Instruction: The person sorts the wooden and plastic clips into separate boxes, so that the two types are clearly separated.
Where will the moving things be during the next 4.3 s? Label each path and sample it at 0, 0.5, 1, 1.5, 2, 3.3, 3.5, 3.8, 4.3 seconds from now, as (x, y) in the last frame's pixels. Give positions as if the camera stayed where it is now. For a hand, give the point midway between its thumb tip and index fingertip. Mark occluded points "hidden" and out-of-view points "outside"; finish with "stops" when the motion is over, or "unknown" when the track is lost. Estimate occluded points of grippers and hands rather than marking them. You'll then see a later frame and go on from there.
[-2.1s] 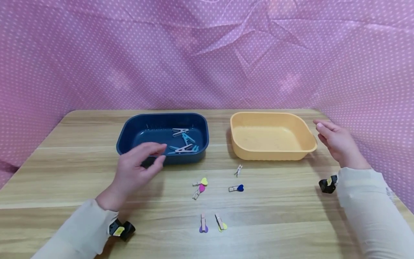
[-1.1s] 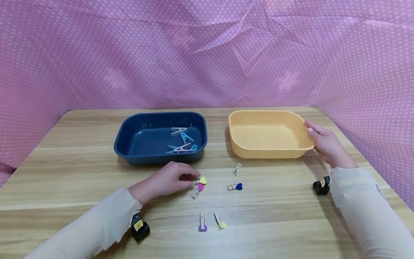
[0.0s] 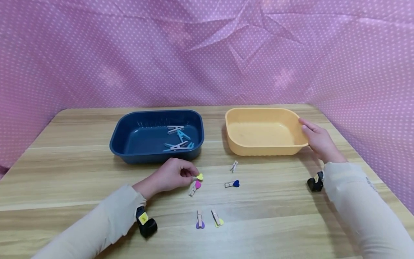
wooden clip with yellow heart: (198, 177) (198, 175) (205, 174) (216, 168) (228, 154) (245, 126) (247, 124) (250, 122) (246, 143)
left hand: (193, 177) (194, 176) (200, 174) (211, 168) (223, 155) (240, 128) (243, 126) (245, 124) (238, 122)

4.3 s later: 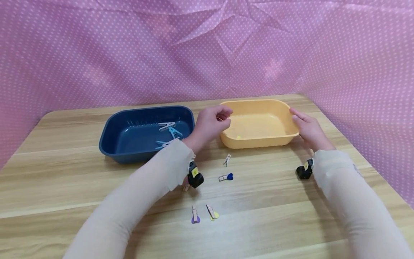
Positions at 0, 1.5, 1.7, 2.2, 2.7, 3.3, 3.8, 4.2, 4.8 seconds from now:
wooden clip with pink heart: (187, 187) (187, 187) (187, 187) (187, 187) (189, 182) (192, 184) (191, 187) (192, 187) (195, 177)
left hand: (228, 116) (194, 162) (191, 168) (190, 178) (191, 180) (195, 184) (194, 183) (193, 181) (195, 171)

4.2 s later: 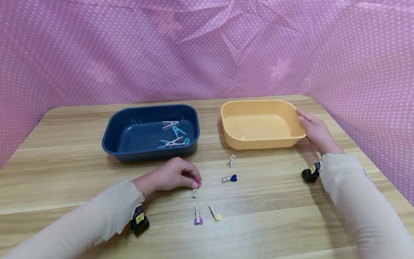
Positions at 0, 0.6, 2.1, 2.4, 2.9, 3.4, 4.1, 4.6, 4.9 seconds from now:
wooden clip with pink heart: (196, 189) (200, 179) (218, 143) (221, 136) (229, 131) (236, 129) (238, 138) stops
left hand: (197, 184) (200, 174) (214, 137) (216, 130) (223, 125) (230, 122) (231, 120) (228, 122) (226, 125)

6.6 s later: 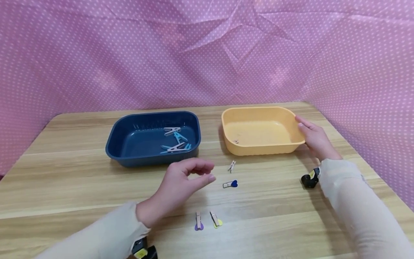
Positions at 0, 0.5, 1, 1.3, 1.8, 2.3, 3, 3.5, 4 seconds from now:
wooden clip with purple heart: (199, 222) (199, 222) (199, 222) (199, 222) (199, 222) (199, 220) (198, 217) (200, 212) (201, 205)
left hand: (213, 169) (203, 194) (199, 210) (201, 216) (202, 219) (204, 219) (204, 214) (204, 208) (205, 201)

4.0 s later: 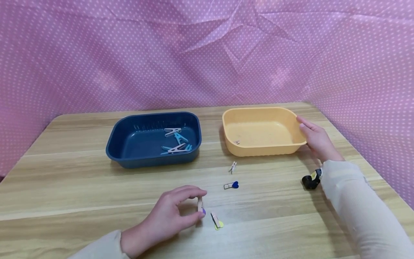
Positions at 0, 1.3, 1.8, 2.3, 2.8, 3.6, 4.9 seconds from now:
wooden clip with purple heart: (201, 206) (215, 174) (225, 165) (232, 158) (238, 149) (242, 136) hidden
left hand: (205, 202) (217, 171) (226, 160) (232, 153) (240, 146) (242, 132) (238, 129)

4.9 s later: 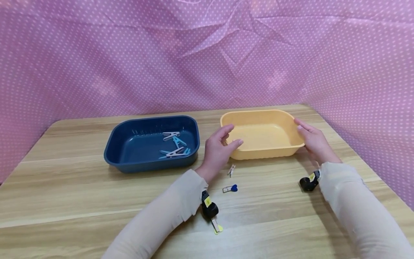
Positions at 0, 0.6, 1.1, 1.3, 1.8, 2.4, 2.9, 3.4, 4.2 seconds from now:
left hand: (235, 132) (235, 138) (239, 145) (238, 149) (235, 160) (227, 191) (220, 215) (220, 223) (216, 226)

